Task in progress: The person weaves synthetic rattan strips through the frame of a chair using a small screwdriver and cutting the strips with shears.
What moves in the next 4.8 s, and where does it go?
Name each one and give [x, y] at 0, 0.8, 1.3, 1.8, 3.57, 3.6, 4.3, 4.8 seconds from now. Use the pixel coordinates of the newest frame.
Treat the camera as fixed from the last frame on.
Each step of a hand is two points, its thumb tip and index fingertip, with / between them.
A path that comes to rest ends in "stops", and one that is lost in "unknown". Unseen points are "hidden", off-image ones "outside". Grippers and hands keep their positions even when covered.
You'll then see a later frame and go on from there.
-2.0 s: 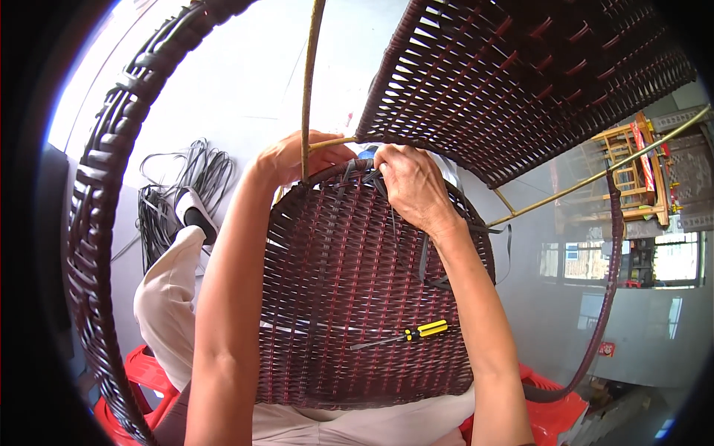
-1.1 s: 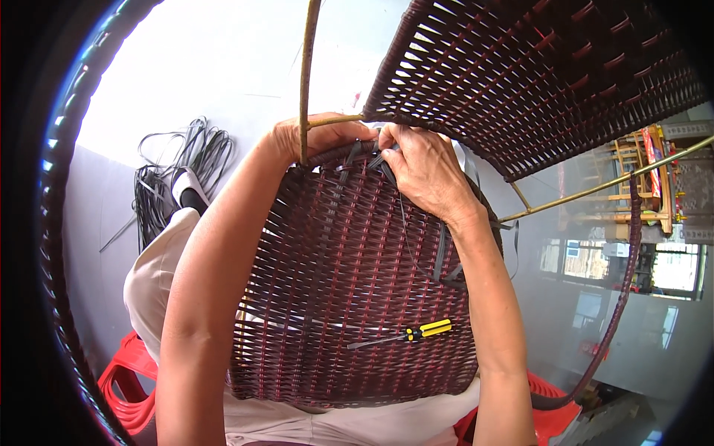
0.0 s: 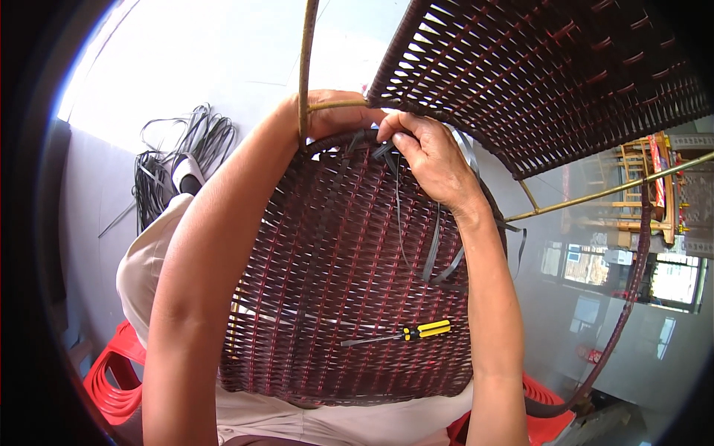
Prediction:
left hand: [371, 126]/[382, 132] [389, 116]/[381, 140] [382, 121]/[377, 138] [382, 137]/[385, 134] [378, 139]/[379, 139] stops
right hand: [398, 137]/[385, 139] [394, 138]/[389, 137] [397, 134]/[388, 136] [398, 133]/[388, 131] [391, 133]/[391, 132] [390, 132]/[391, 131] [388, 135]/[385, 127] [391, 143]/[382, 118]

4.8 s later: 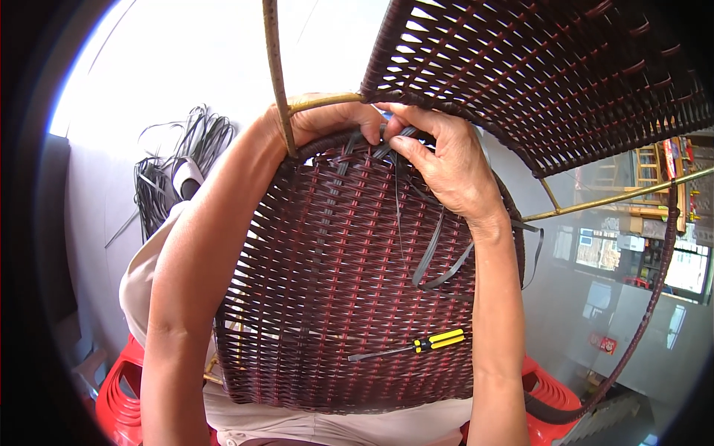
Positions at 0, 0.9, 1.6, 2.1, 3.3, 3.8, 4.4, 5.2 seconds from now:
dark synthetic rattan strip: [386, 147] [386, 148] [387, 149] [392, 149] [405, 134] [403, 134] [406, 133] [411, 129]
left hand: [377, 138]/[386, 135] [379, 139]/[391, 134] [376, 145]/[389, 138] [377, 153]/[387, 129] [383, 161]/[388, 136] [381, 159]/[389, 132] [382, 163]/[390, 131] [376, 158]/[394, 127]
right hand: [393, 139]/[382, 110] [394, 135]/[376, 106] [395, 135]/[372, 106] [394, 139]/[373, 111] [464, 204]/[466, 201] [423, 137]/[409, 147] [427, 130]/[422, 135] [399, 134]/[400, 139]

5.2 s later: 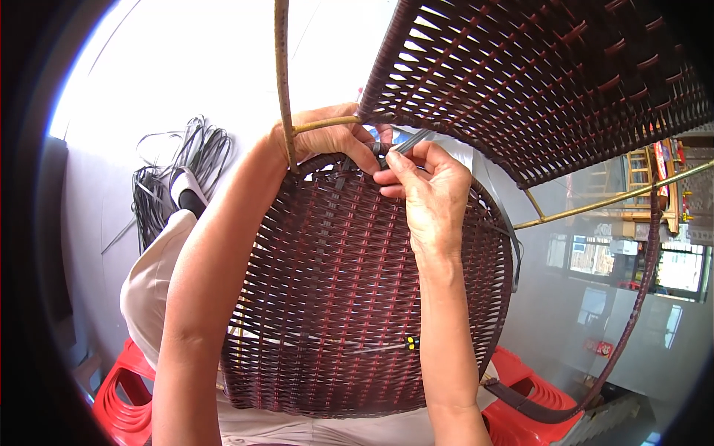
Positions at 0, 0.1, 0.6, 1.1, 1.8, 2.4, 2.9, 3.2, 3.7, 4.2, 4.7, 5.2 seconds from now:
dark synthetic rattan strip: [404, 146] [404, 144] [400, 143] [396, 143] [391, 144] [389, 140] [383, 142] [382, 138] [386, 136] [384, 137] stops
left hand: [371, 174]/[388, 144] [370, 169]/[386, 144] [372, 161]/[381, 154] [373, 159]/[384, 156] [370, 158]/[390, 159] [371, 160]/[388, 155] [367, 169]/[382, 161] [367, 166]/[382, 160] [370, 158]/[382, 158] [365, 159]/[375, 156] [369, 157]/[374, 157] [365, 156]/[368, 154]
right hand: [392, 151]/[394, 156] [397, 145]/[398, 153] [397, 145]/[399, 149] [394, 144]/[400, 141] [395, 142]/[396, 145] [385, 143]/[394, 144] [385, 140]/[388, 145] [379, 141]/[382, 146] [380, 147]/[382, 153] [379, 145]/[384, 149] [385, 130]/[387, 142] [382, 131]/[386, 138]

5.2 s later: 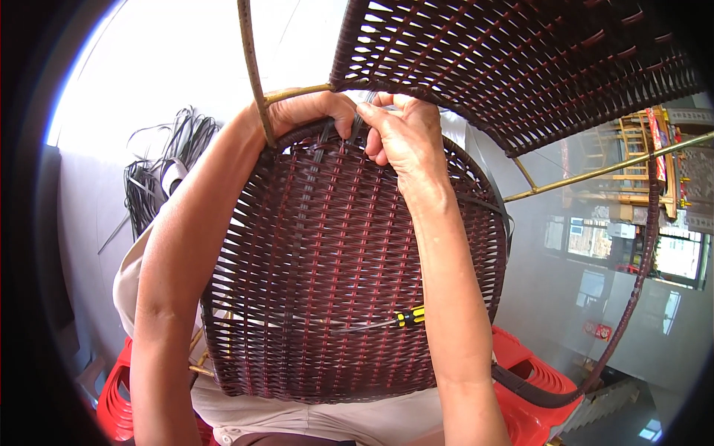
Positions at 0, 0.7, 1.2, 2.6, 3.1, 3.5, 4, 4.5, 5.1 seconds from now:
yellow and black screwdriver: [402, 319] [402, 319] [402, 319] [402, 319] [402, 319] [433, 275] [399, 219] [394, 212] [386, 215]
left hand: [346, 130]/[349, 128] [342, 131]/[354, 130] [346, 126]/[348, 130] [368, 137]/[374, 122] [367, 138]/[363, 128] [368, 136]/[363, 130] [368, 135]/[362, 129] [367, 135]/[363, 128] [367, 137]/[367, 125]
right hand: [361, 103]/[366, 111] [359, 102]/[365, 111] [359, 101]/[366, 112] [371, 104]/[372, 115] [412, 299]/[416, 269] [432, 285]/[439, 258] [403, 228]/[403, 201] [400, 220]/[401, 202] [388, 224]/[389, 199]

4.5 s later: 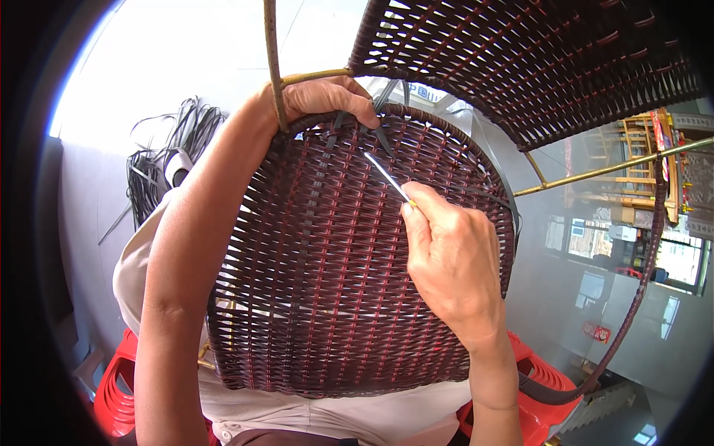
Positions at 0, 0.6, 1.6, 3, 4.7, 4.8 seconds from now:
yellow and black screwdriver: [408, 201] [398, 205] [394, 201] [411, 208] [414, 194] [416, 193]
dark synthetic rattan strip: [383, 98] [381, 97] [380, 102] [379, 101] [371, 107] [371, 106]
left hand: [378, 125]/[373, 118] [378, 127]/[379, 116] [392, 113]/[379, 93] [387, 114]/[378, 100] [383, 96]/[373, 92] [382, 96]/[370, 92]
right hand: [413, 210]/[413, 193] [399, 214]/[400, 190] [399, 219]/[402, 193] [411, 219]/[412, 193] [411, 207]/[408, 185] [411, 208]/[406, 187]

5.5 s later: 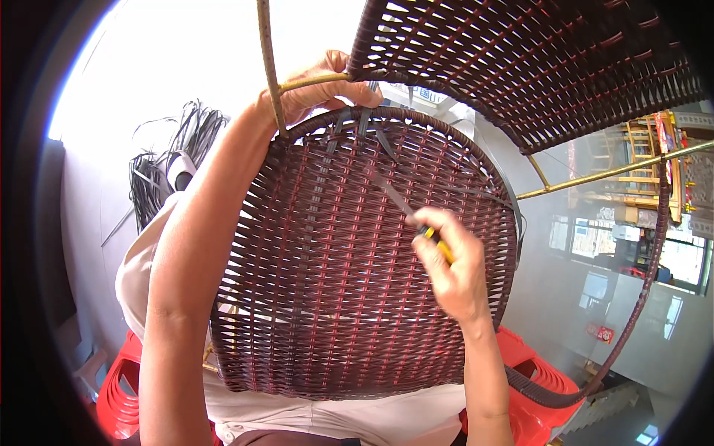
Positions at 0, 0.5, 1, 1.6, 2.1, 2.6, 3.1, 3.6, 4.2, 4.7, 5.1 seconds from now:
yellow and black screwdriver: [421, 225] [412, 251] [412, 249] [411, 247] [404, 249] [404, 271] stops
dark synthetic rattan strip: [368, 111] [374, 111] [377, 111] [378, 112] [378, 113] [378, 109] [373, 126] [381, 118] stops
left hand: [378, 104]/[359, 79] [385, 110]/[366, 94] [391, 108]/[376, 100] [385, 113]/[379, 118] [385, 115]/[378, 125] [385, 115]/[379, 125] [380, 120]/[382, 121] [373, 127]/[370, 129] [373, 137]/[372, 134] [374, 137]/[369, 130] [364, 134]/[371, 130]
right hand: [419, 240]/[418, 221] [411, 259]/[414, 236] [409, 258]/[413, 236] [409, 256]/[410, 235] [406, 262]/[408, 237] [410, 164]/[411, 139] [382, 105]/[379, 93] [386, 105]/[383, 100] [385, 104]/[382, 103] [382, 110]/[384, 106] [380, 108]/[378, 100]

